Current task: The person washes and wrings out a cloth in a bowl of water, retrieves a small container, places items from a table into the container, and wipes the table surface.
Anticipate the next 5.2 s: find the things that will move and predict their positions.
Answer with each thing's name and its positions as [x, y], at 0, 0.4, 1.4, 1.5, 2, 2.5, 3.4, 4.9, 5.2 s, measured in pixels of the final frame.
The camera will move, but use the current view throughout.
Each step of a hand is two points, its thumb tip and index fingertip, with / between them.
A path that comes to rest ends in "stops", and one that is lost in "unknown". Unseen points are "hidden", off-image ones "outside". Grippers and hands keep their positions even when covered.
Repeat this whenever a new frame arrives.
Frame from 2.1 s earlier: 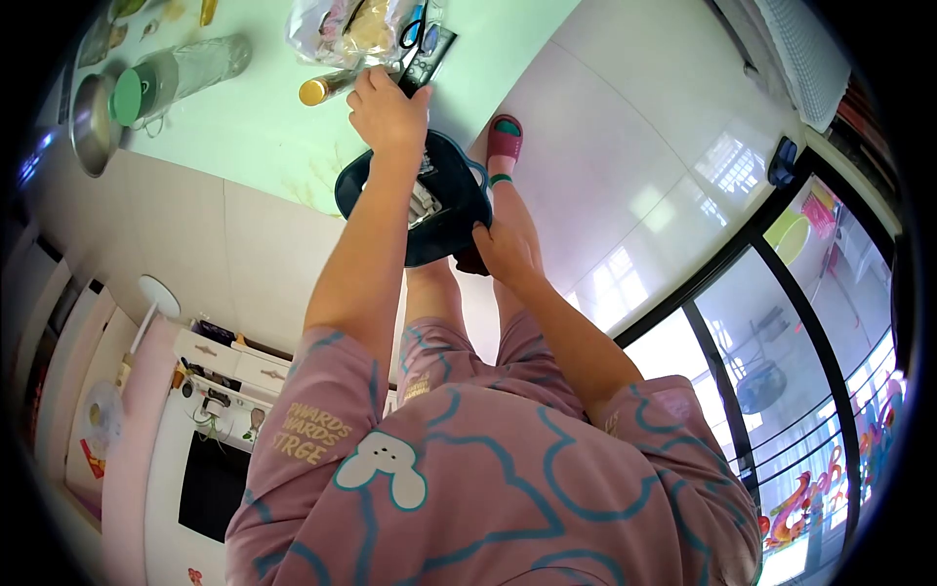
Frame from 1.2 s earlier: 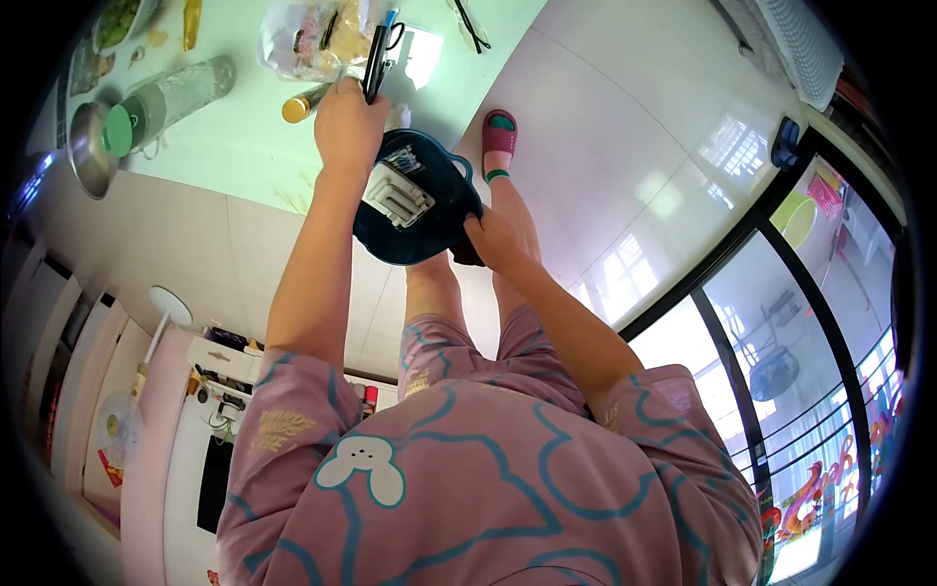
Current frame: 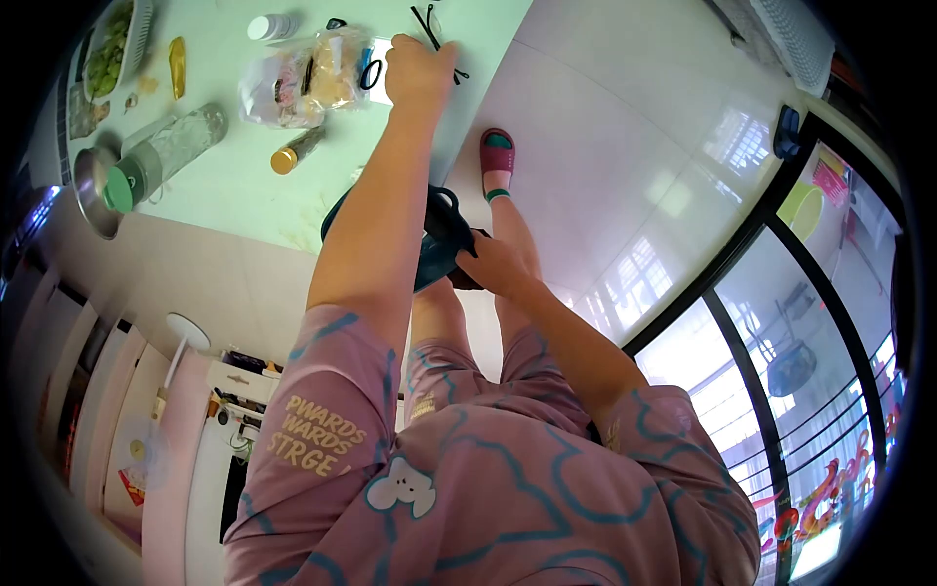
dark blue plastic basket: [427, 234] [385, 229] [395, 232] [395, 231] [410, 236] [403, 230] [392, 230] [390, 227] [373, 215]
long black remote-like item: hidden hidden [419, 207] [419, 207] [418, 208] [418, 209] [415, 207] [414, 206] [398, 189]
black-framed eyeglasses: [438, 42] [426, 207] hidden hidden hidden hidden hidden hidden hidden
small black key fob: [337, 23] [337, 23] [337, 23] [337, 23] [337, 23] [337, 23] [357, 12] hidden hidden
black loop with blue piece: [369, 70] [369, 70] [369, 70] [369, 70] [369, 70] [369, 70] [369, 70] [364, 248] [379, 230]
left hand: [447, 45]/[415, 48] [417, 192]/[424, 173] outside outside [413, 141]/[405, 144] [322, 96]/[311, 87] [338, 13]/[337, 10] [389, 247]/[359, 238] [381, 251]/[378, 247]
right hand: [462, 253]/[470, 247] [463, 250]/[471, 246] [464, 249]/[472, 249] [464, 249]/[471, 248] [464, 248]/[473, 244] [464, 248]/[472, 243] [462, 247]/[472, 244] [452, 249]/[465, 243] [433, 253]/[452, 238]

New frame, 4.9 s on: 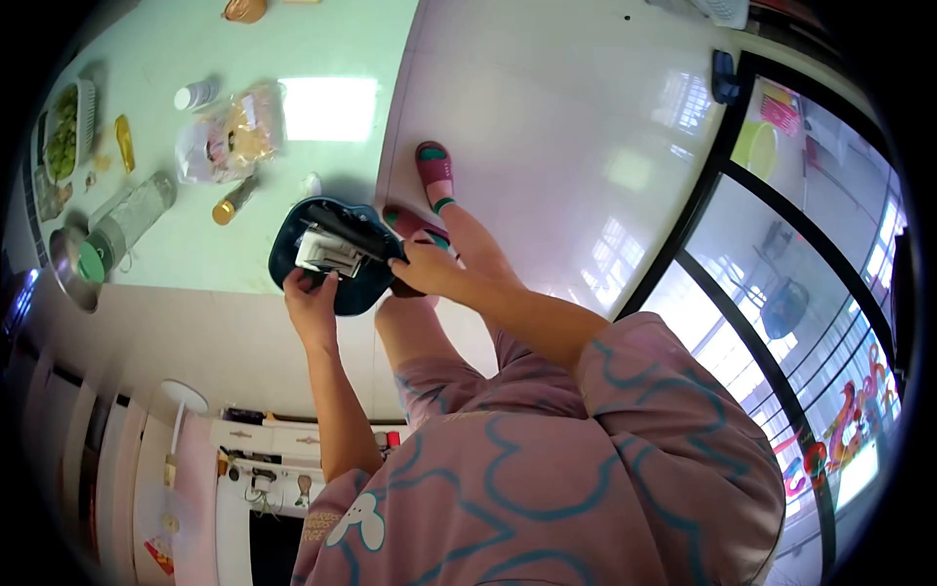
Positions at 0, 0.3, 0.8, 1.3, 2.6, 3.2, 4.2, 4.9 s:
dark blue plastic basket: [334, 255] [315, 247] stops
brown cloth: [407, 283] [393, 279] [549, 195] [721, 90] [733, 98] [650, 207] [424, 282] [393, 286]
long black remote-like item: [351, 231] [332, 218] hidden hidden hidden [317, 226] stops
black loop with blue piece: [310, 278] [320, 259] hidden hidden hidden hidden [278, 300] [272, 299]
gold-capped bottle: [233, 202] [233, 202] [233, 202] [233, 202] [233, 202] [233, 202] hidden [303, 277]
left hand: [331, 273]/[304, 271] [320, 277]/[318, 274] [529, 168]/[528, 163] [700, 57]/[718, 70] [716, 72]/[727, 82] [612, 199]/[626, 191] [380, 278]/[391, 279] [357, 281]/[371, 265]
right hand: [393, 264]/[406, 256] [372, 270]/[389, 253] [610, 154]/[601, 143] [725, 88]/[720, 86] [691, 49]/[689, 47] [584, 80]/[576, 73] [237, 232]/[199, 233] [296, 298]/[278, 270]

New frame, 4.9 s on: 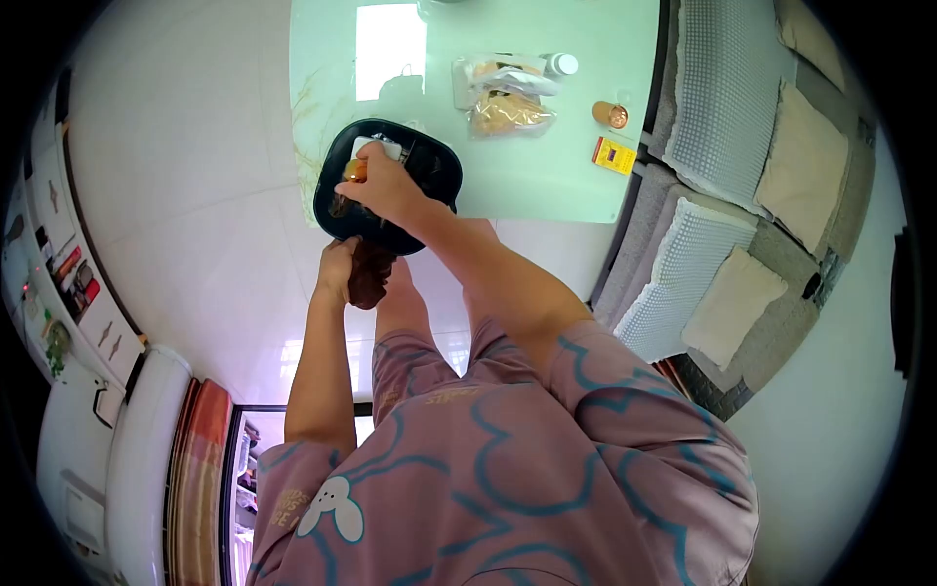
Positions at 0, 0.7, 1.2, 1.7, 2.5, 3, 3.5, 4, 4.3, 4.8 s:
black loop with blue piece: [377, 193] [372, 182] [372, 182] [374, 182] [374, 182] [379, 183] [380, 184] [383, 177] [384, 172] [390, 169]
clear bag of snacks: [511, 114] [494, 118] [507, 115] [457, 180] [415, 202] [401, 218] [413, 203] [425, 183] [414, 202] [410, 203]
white pill bottle: [561, 64] [561, 64] [561, 64] [561, 64] [558, 65] [396, 146] [391, 146] [385, 146] stops
copper toothpick holder: [611, 114] [611, 114] [611, 114] [611, 114] [611, 114] [611, 114] [617, 121] [374, 192] [374, 201] [369, 203]
right hand: [340, 189]/[361, 155] [501, 131]/[478, 93] [516, 123]/[532, 124] [488, 183]/[501, 167] [546, 72]/[558, 52] [415, 163]/[424, 134] [604, 114]/[623, 117] [384, 201]/[383, 179] [612, 120]/[615, 119] [618, 94]/[623, 87]

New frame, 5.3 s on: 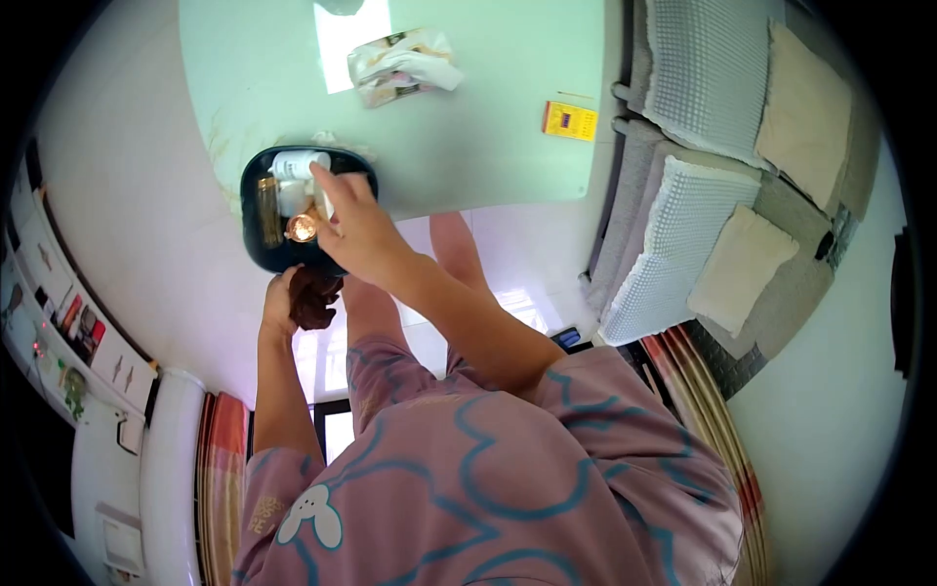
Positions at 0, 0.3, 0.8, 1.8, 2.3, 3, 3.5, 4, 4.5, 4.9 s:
dark blue plastic basket: [307, 209] [310, 211] [344, 217] [418, 211] [359, 265] [290, 253] [252, 285] [267, 187] stops
brown cloth: [313, 297] [314, 302] [344, 313] [400, 292] [344, 343] [316, 332] [285, 357] [297, 271] [306, 340] [358, 319]
black loop with blue piece: [284, 205] [285, 206] [316, 214] hidden hidden hidden hidden hidden hidden hidden
gold-capped bottle: [269, 211] [268, 213] [298, 217] [394, 189] [328, 248] [264, 247] hidden hidden hidden hidden
clear bag of snacks: [342, 215] [344, 214] [377, 224] [450, 234] [392, 273] hidden hidden [306, 200] [308, 179] [308, 179]
white pill bottle: [299, 164] [302, 164] [337, 168] [447, 161] [381, 223] [294, 231] [243, 239] hidden hidden hidden
copper toothpick holder: [302, 227] [302, 225] [337, 233] [431, 220] [362, 277] hidden hidden [279, 199] [264, 204] [264, 204]
small clear lid: [296, 195] [302, 193] [336, 200] hidden hidden hidden hidden hidden hidden hidden
yellow box: [570, 122] [570, 122] [570, 122] [477, 194] [347, 299] [287, 288] [261, 322] [262, 226] stops
soft tissue pack: [403, 67] [403, 67] [403, 67] [403, 67] [394, 66] [257, 254] [250, 279] [253, 170] [239, 170] [239, 170]
crumpled white tissue: [325, 139] [325, 139] [325, 139] [325, 139] [325, 139] [325, 139] [324, 147] [326, 214] [281, 293] [337, 271]
left hand: [296, 262]/[319, 268] [298, 269]/[312, 277] [325, 278]/[335, 284] [384, 262]/[390, 264] [332, 311]/[339, 315] [296, 305]/[304, 307] [266, 332]/[274, 332] [275, 244]/[290, 244] [280, 288]/[303, 268] [338, 269]/[353, 272]
right hand: [323, 223]/[319, 170] [570, 101]/[571, 100] [529, 95]/[535, 93] [483, 189]/[489, 173] [406, 101]/[405, 77] [285, 279]/[276, 234] [339, 163]/[327, 153] [344, 218]/[344, 198] [299, 327]/[285, 305] outside

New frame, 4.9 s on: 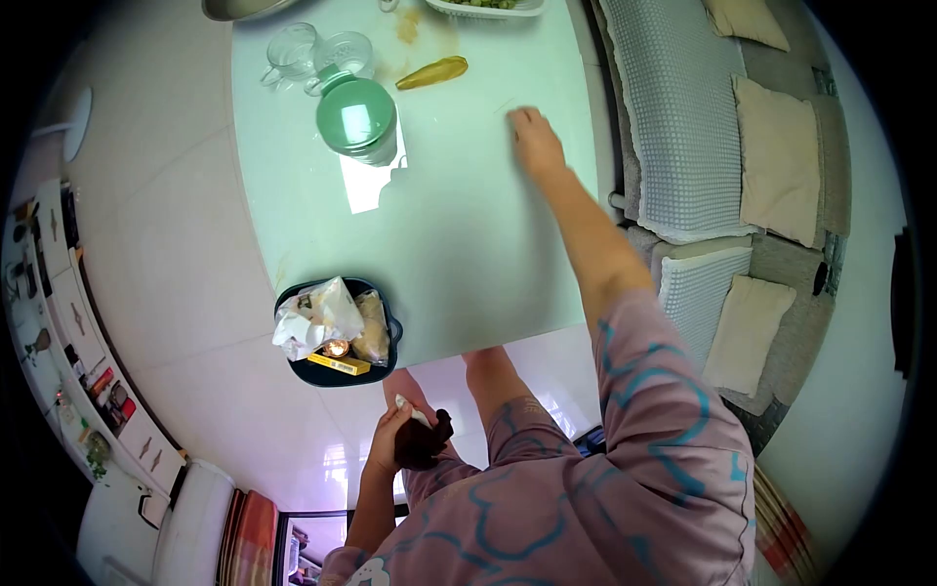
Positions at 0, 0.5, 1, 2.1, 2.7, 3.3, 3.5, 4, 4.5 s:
brown cloth: [422, 441] [458, 384] [414, 326] hidden [417, 326] [414, 326] [416, 325] [474, 355] [299, 555]
crumpled white tissue: [406, 406] [442, 344] [429, 264] [431, 264] [428, 264] [427, 263] [426, 263] [432, 346] [261, 539]
yellow banana peel: [433, 72] [433, 72] [433, 72] [433, 72] [433, 72] [416, 78] [432, 90] [536, 358] [272, 575]
left hand: [405, 403]/[415, 405] [451, 345]/[452, 347] [442, 279]/[421, 277] [436, 279]/[427, 281] [440, 276]/[422, 273] [442, 277]/[423, 273] [438, 273]/[421, 275] [474, 324]/[464, 318] [238, 547]/[259, 507]
right hand: [521, 131]/[513, 115] [476, 81]/[468, 78] [377, 9]/[367, 2] [348, 358]/[343, 352] [469, 131]/[472, 129] [442, 72]/[437, 66] [460, 90]/[461, 91] [553, 345]/[556, 349] [315, 503]/[321, 499]

